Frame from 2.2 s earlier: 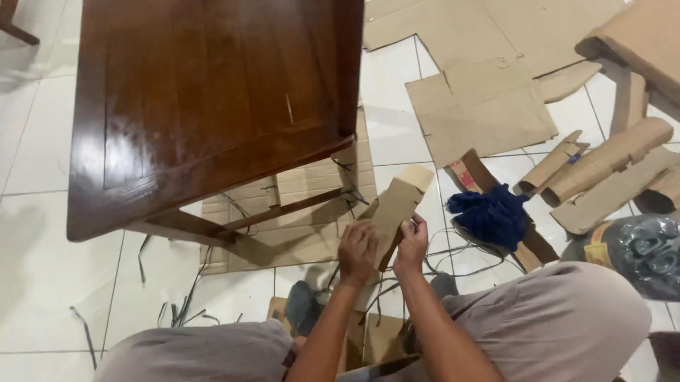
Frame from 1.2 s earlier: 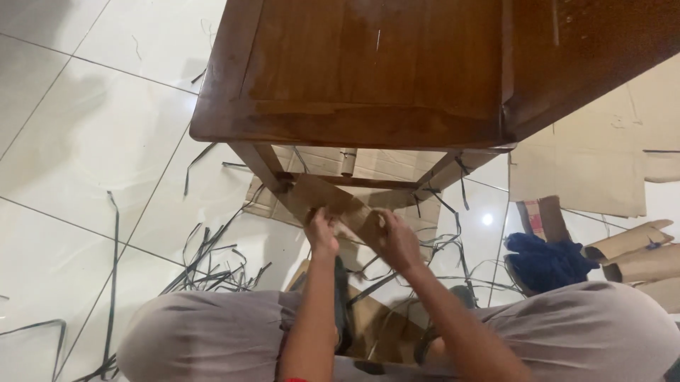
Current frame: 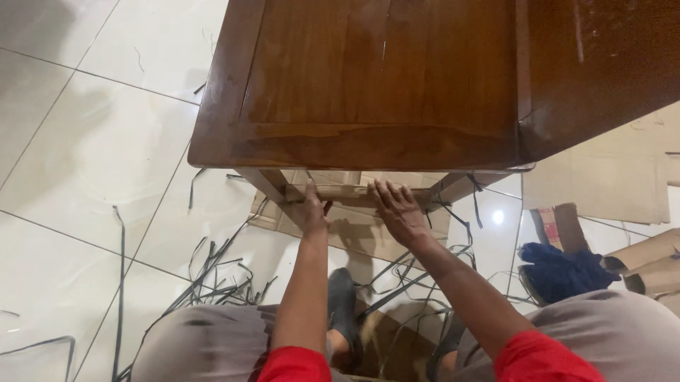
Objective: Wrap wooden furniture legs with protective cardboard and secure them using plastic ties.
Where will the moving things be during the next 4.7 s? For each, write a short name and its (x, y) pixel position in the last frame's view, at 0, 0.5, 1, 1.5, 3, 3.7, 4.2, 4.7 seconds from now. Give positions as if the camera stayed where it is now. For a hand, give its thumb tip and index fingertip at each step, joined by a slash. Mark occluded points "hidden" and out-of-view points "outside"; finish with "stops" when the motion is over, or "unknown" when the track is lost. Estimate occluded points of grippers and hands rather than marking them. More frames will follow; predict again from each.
brown cardboard strip: (351, 195) (354, 193) (357, 192) (353, 190) (374, 210) (376, 204) (380, 199) (381, 200)
left hand: (304, 174)/(277, 193) (336, 196)/(304, 201) (369, 201)/(373, 190) (373, 192)/(369, 193) (406, 203)/(400, 208) (420, 205)/(405, 197) stops
right hand: (381, 210)/(369, 187) (386, 200)/(381, 188) (388, 204)/(382, 194) (393, 213)/(398, 212) (417, 201)/(422, 206) (455, 244)/(456, 243) (411, 288)/(407, 285) (442, 265)/(445, 248)

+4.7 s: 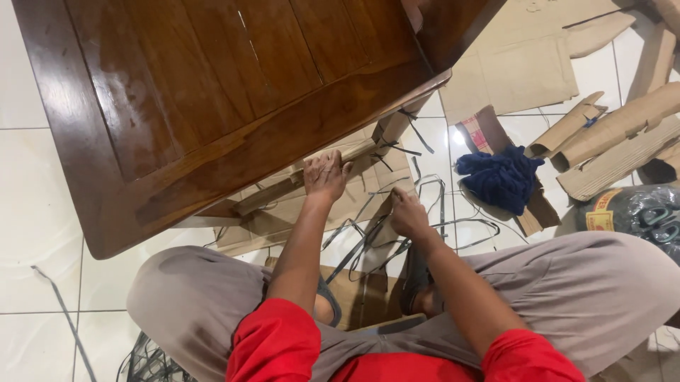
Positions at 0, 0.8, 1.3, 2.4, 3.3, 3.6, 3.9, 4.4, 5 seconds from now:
short black plastic tie: (385, 193) (396, 184) (362, 178) (351, 160) (351, 163) (350, 162) (347, 158) stops
left hand: (351, 163)/(337, 162) (350, 160)/(337, 160) (351, 157)/(340, 160) (344, 156)/(343, 154) (350, 158)/(352, 156) (354, 164)/(348, 160) (325, 153)/(337, 149) (351, 166)/(353, 163) (352, 152)/(353, 153)
right hand: (394, 214)/(392, 196) (399, 172)/(398, 165) (369, 186)/(373, 189) (353, 140)/(358, 149) (346, 149)/(360, 160) (346, 151)/(361, 162) (344, 155)/(359, 166) (351, 150)/(356, 167) (352, 162)/(355, 177)

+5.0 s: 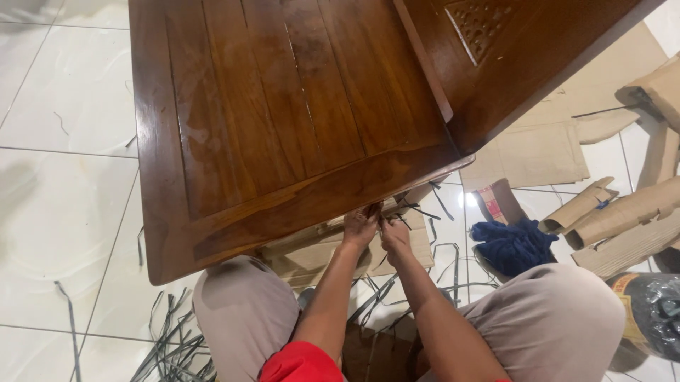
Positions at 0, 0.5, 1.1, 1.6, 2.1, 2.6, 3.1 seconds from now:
right hand: (381, 216)/(382, 230) (383, 220)/(383, 223) (387, 207)/(385, 207) (394, 209)/(390, 215) (396, 226)/(396, 216) (389, 216)/(387, 212) (394, 211)/(399, 208)

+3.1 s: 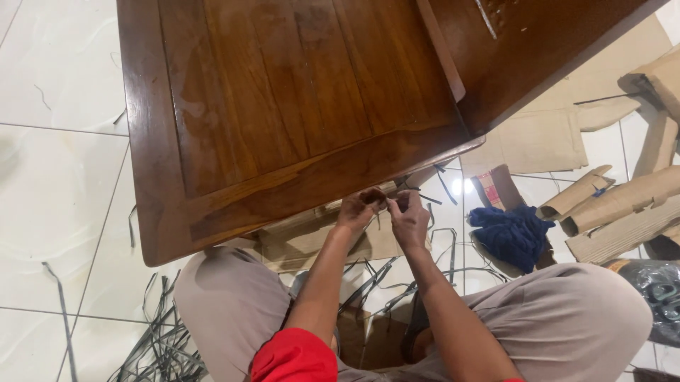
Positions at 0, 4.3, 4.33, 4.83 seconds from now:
left hand: (384, 204)/(388, 202) (361, 191)/(366, 192) (361, 187)/(367, 188) (373, 198)/(358, 204)
right hand: (389, 201)/(394, 198) (388, 199)/(382, 206) stops

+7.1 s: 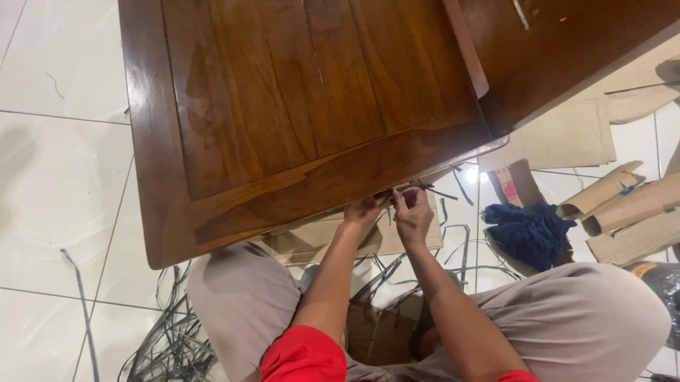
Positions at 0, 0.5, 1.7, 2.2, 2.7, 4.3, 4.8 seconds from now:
left hand: (386, 199)/(387, 201) (364, 191)/(368, 186) (361, 188)/(370, 178) (364, 189)/(373, 181) (362, 187)/(374, 179) (370, 191)/(371, 190) (362, 183)/(368, 180)

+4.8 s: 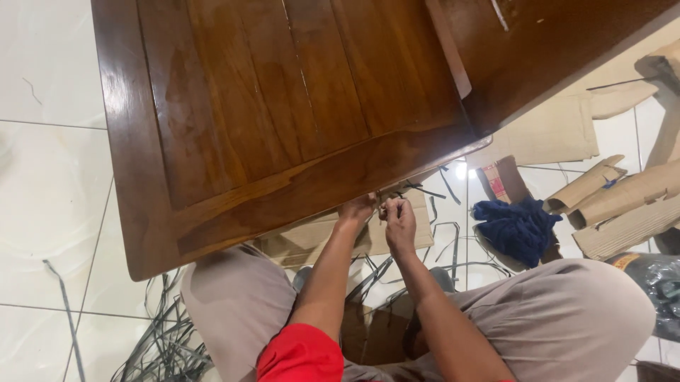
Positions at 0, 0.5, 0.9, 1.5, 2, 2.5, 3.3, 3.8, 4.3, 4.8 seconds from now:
brown cardboard strip: hidden (321, 201) (321, 203) (319, 195) (319, 188) (319, 186) stops
short black plastic tie: (380, 202) (384, 184) stops
long black plastic tie: (457, 232) (457, 232) (457, 232) (457, 232) (457, 232) (457, 232) (460, 229) (461, 234) (447, 252) (475, 237)
left hand: (352, 187)/(359, 184) (357, 191)/(361, 181) (343, 194)/(347, 187) (336, 186)/(337, 184) (318, 178)/(320, 181) (350, 189)/(340, 173) (369, 196)/(374, 181) (386, 215)/(388, 210) (406, 206)/(406, 201) (408, 209)/(410, 219)
right hand: (390, 199)/(389, 206) (396, 211)/(395, 218) (387, 224)/(385, 232) (379, 234)/(379, 240) (400, 235)/(399, 236) (428, 238)/(428, 236) (445, 231)/(440, 223) (440, 215)/(436, 203) (404, 235)/(406, 232) (472, 191)/(477, 194)

